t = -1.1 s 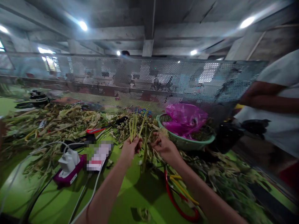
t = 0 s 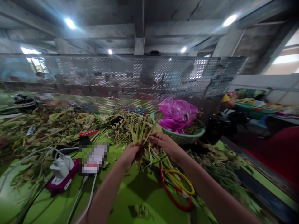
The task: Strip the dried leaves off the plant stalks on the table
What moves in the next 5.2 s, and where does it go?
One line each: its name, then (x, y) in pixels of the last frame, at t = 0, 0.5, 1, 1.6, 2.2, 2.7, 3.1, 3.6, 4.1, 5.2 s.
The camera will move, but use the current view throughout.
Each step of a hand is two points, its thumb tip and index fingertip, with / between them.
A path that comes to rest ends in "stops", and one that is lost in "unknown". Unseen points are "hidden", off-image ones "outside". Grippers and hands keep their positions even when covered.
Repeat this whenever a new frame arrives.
bunch of pale green plant stalks: (140, 138) (142, 144) (147, 144) (156, 136) (154, 137) (155, 137) (154, 138) (148, 141) (146, 144) (130, 144)
left hand: (145, 143)/(144, 146) (149, 151)/(150, 155) (153, 164)/(153, 156) (151, 150)/(154, 153) (149, 145)/(151, 152) (149, 146)/(148, 151) (147, 145)/(150, 151) (149, 147)/(151, 152) (152, 151)/(153, 154) (124, 131)/(125, 133)
right hand: (149, 137)/(147, 139) (144, 146)/(143, 147) (141, 152)/(140, 153) (149, 137)/(150, 138) (153, 135)/(152, 138) (155, 133)/(154, 133) (153, 135)/(153, 136) (149, 143)/(147, 139) (146, 145)/(147, 146) (140, 160)/(141, 160)

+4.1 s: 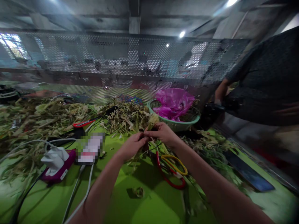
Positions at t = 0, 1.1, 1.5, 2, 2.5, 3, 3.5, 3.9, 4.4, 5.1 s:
bunch of pale green plant stalks: (144, 132) (127, 132) (122, 131) (121, 130) (122, 130) (120, 130) (142, 130) (146, 127) (147, 131) (148, 130)
left hand: (150, 138)/(151, 141) (120, 120)/(122, 122) (111, 120)/(114, 121) (115, 120)/(117, 121) (116, 120)/(118, 122) (116, 120)/(117, 122) (143, 132)/(143, 138) (147, 134)/(147, 136) (147, 135)/(146, 140) (146, 135)/(145, 140)
right hand: (144, 133)/(145, 134) (138, 147)/(138, 147) (140, 142)/(143, 143) (131, 148)/(135, 145) (135, 146)/(136, 147) (139, 147)/(141, 148) (145, 129)/(142, 123) (146, 129)/(146, 127) (152, 126)/(151, 122) (154, 127)/(152, 125)

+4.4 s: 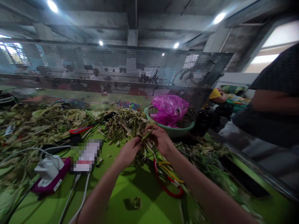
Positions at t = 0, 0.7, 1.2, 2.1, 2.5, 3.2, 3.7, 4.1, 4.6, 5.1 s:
bunch of pale green plant stalks: (143, 138) (145, 137) (141, 137) (139, 134) (141, 137) (132, 137) (132, 145) (137, 147) (124, 142) (128, 140)
left hand: (144, 142)/(143, 147) (143, 141)/(141, 147) (142, 140)/(142, 145) (140, 137)/(139, 143) (143, 140)/(144, 146) (125, 124)/(126, 126) (124, 126)/(124, 130) (128, 123)/(128, 127) (129, 128)/(128, 131) (132, 128)/(130, 132)
right hand: (149, 132)/(148, 129) (150, 134)/(149, 131) (145, 134)/(143, 129) (146, 131)/(145, 126) (140, 137)/(140, 137) (135, 146)/(134, 151) (138, 153)/(143, 164) (147, 162)/(153, 173) (170, 154)/(166, 151) (158, 142)/(160, 142)

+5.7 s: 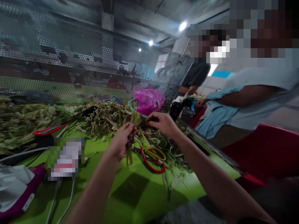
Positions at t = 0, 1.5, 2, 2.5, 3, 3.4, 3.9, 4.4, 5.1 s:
bunch of pale green plant stalks: (132, 136) (128, 133) (136, 136) (136, 131) (141, 132) (133, 136) (135, 133) (131, 135) (132, 131)
left hand: (137, 125)/(135, 130) (135, 126)/(131, 131) (140, 132)/(140, 138) (135, 134)/(135, 139) (141, 134)/(141, 139) (132, 133)/(133, 138) (136, 128)/(137, 132) (130, 130)/(131, 134) (130, 128)/(132, 131)
right hand: (148, 123)/(147, 122) (135, 130)/(132, 127) (142, 129)/(142, 128) (143, 132)/(143, 133) (145, 131)/(143, 132) (138, 138)/(134, 139) (141, 132)/(139, 134) (137, 137)/(133, 139) (138, 137)/(141, 142)

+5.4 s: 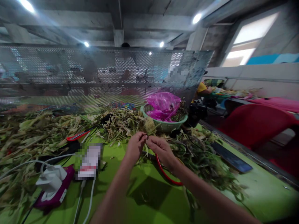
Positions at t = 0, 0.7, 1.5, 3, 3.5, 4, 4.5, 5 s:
bunch of pale green plant stalks: (145, 143) (143, 138) (151, 140) (146, 166) (150, 172) (145, 169) (139, 164) (138, 163)
left hand: (148, 137)/(148, 140) (140, 134)/(142, 135) (150, 140)/(152, 138) (155, 144)/(152, 145) (156, 148)/(155, 147) (154, 145)/(152, 144) (150, 142)/(148, 143) (151, 141)/(148, 143)
right hand: (148, 141)/(150, 150) (159, 137)/(156, 136) (153, 134)/(154, 136) (154, 137)/(151, 136) (153, 140)/(149, 139) (155, 142)/(151, 140) (154, 139)/(153, 140) (153, 140)/(152, 141)

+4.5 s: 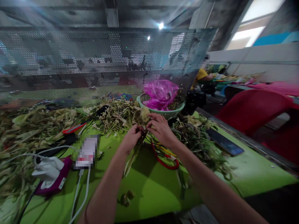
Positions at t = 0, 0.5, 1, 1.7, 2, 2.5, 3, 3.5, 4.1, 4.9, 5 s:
left hand: (145, 131)/(143, 131) (145, 130)/(143, 132) (142, 133)/(141, 130) (139, 132)/(144, 128) (139, 131)/(143, 128) (141, 132)/(144, 130) (140, 131)/(144, 129) (140, 130)/(142, 129) (139, 127)/(137, 128) stops

